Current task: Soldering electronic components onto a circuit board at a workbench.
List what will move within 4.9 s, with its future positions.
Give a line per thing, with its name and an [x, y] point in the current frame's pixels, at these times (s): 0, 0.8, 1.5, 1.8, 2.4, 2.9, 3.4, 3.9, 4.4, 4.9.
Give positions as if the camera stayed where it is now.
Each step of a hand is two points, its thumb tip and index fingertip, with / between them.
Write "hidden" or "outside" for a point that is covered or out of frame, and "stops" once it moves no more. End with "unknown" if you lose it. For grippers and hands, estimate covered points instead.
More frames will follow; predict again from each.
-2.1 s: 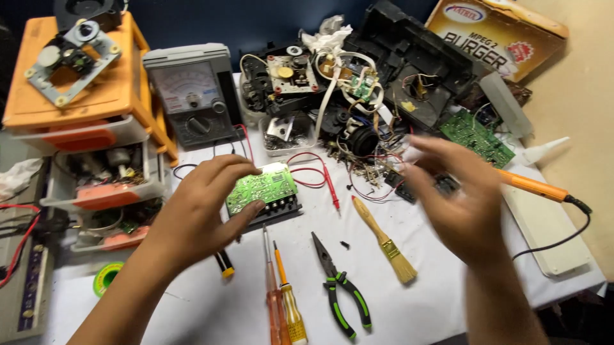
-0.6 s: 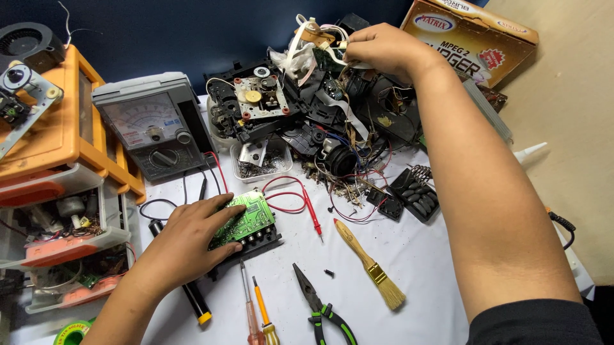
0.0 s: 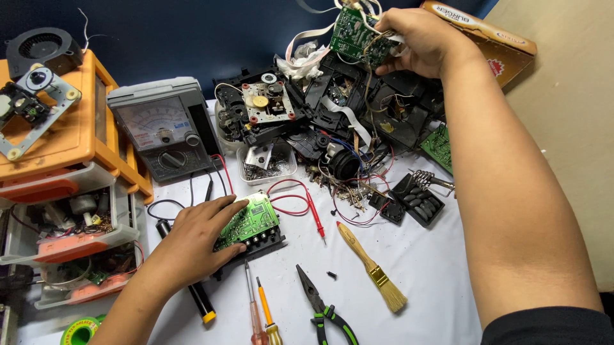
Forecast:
green circuit board with a row of jacks: [248, 221] [242, 210] [335, 73] [353, 83] [331, 98] stops
green circuit board with ribbon cables: [360, 36] [334, 70] [318, 257] [302, 250] [317, 233] [270, 247] [244, 285] [240, 280] [224, 277] [226, 276]
left hand: [243, 248]/[245, 202] [239, 237]/[240, 196] [332, 99]/[331, 58] [348, 100]/[346, 78] [286, 154]/[297, 126] [227, 277]/[227, 260] [243, 280]/[232, 232] [245, 288]/[221, 239] [241, 278]/[211, 232] [238, 276]/[211, 233]
right hand: [376, 28]/[379, 30] [371, 69]/[345, 68] [337, 253]/[313, 244] [324, 249]/[309, 236] [343, 227]/[314, 225] [304, 220]/[277, 212] [276, 246]/[258, 247] [304, 223]/[278, 228] [294, 227]/[284, 229] [313, 160]/[304, 136]

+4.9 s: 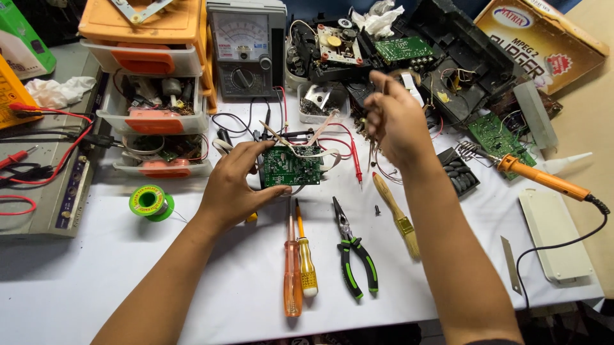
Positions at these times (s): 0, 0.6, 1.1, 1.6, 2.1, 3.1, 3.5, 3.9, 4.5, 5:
green circuit board with ribbon cables: [292, 166] [289, 160] [275, 145] [285, 155] [288, 156] [272, 141] [270, 141] [270, 142] [268, 141] [260, 137]
green and black long-nose pliers: [349, 243] [349, 243] [349, 243] [349, 243] [349, 243] [348, 242] [330, 257] stops
wooden-handled paintbrush: [399, 218] [399, 218] [399, 218] [399, 218] [399, 218] [399, 218] [399, 218] [398, 214] [343, 240] [275, 255]
left hand: [285, 187]/[273, 141] [287, 182]/[268, 135] [278, 168]/[247, 126] [283, 176]/[262, 138] [287, 177]/[266, 137] [276, 167]/[243, 127] [276, 167]/[241, 128] [276, 167]/[241, 128] [274, 166]/[236, 125] [268, 164]/[228, 124]
right hand: [378, 97]/[372, 76] [313, 122]/[311, 122] [349, 89]/[345, 92] [392, 54]/[394, 61] [368, 79]/[366, 87] [338, 255]/[350, 219] [321, 269]/[332, 233] [395, 223]/[408, 211] [359, 235]/[339, 227] [281, 255]/[275, 252]

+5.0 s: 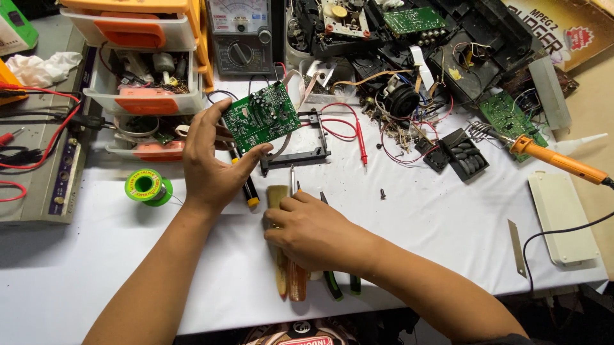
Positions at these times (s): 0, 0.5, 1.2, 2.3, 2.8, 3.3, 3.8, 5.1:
green circuit board with ribbon cables: [261, 117] [279, 127] [298, 125] [306, 97] [304, 104] stops
orange soldering iron: [549, 157] [549, 157] [549, 157] [554, 120] [449, 154] [433, 178] [422, 182] [421, 182]
left hand: [270, 146]/[227, 103] [282, 151]/[250, 104] [300, 147]/[277, 108] [303, 123]/[275, 68] [300, 133]/[281, 88] stops
right hand: [284, 240]/[278, 237] [376, 155]/[373, 150] [545, 167]/[558, 166] [541, 110]/[554, 98] [450, 145]/[439, 134] [418, 167]/[423, 161] [409, 170]/[413, 163] [409, 168]/[411, 164]

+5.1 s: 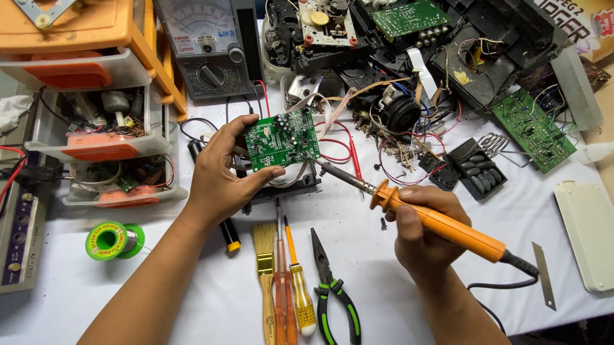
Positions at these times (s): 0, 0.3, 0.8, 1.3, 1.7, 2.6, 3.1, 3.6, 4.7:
green circuit board with ribbon cables: [282, 140] [282, 139] [282, 141] [284, 142] [286, 145] [287, 155] [291, 150] [291, 141] [295, 145]
orange soldering iron: [424, 217] [425, 219] [417, 216] [421, 214] [451, 206] [472, 200] [470, 199] [438, 214] [417, 212]
left hand: [281, 170]/[255, 118] [281, 169]/[254, 119] [282, 170]/[257, 120] [281, 172]/[255, 120] [286, 169]/[263, 120] [267, 177]/[252, 133] [293, 172]/[303, 138] [295, 167]/[298, 148] [297, 172]/[306, 159]
right hand: [408, 207]/[410, 199] [408, 209]/[412, 201] [401, 207]/[405, 199] [405, 206]/[405, 197] [434, 196]/[433, 192] [457, 188]/[455, 182] [449, 188]/[450, 182] [421, 203]/[424, 196] [399, 199]/[400, 193]

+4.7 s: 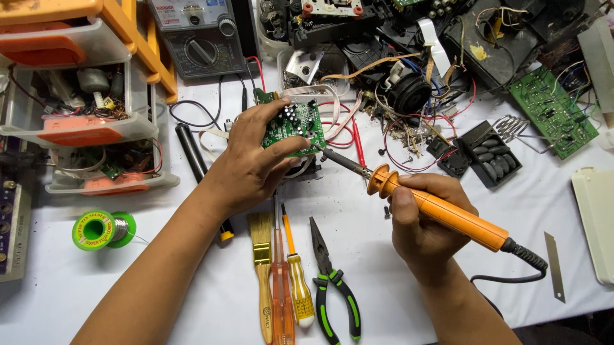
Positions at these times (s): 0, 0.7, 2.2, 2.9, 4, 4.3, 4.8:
orange soldering iron: [424, 202] [423, 202] [458, 205] [436, 208] [426, 210] stops
left hand: [295, 158]/[304, 144] [293, 156]/[303, 146] [297, 160]/[284, 144] [298, 159]/[293, 145] [298, 160]/[293, 149] stops
right hand: [405, 189]/[406, 182] [404, 190]/[407, 182] [442, 189]/[444, 183] [418, 196]/[420, 189] [406, 197]/[411, 188] stops

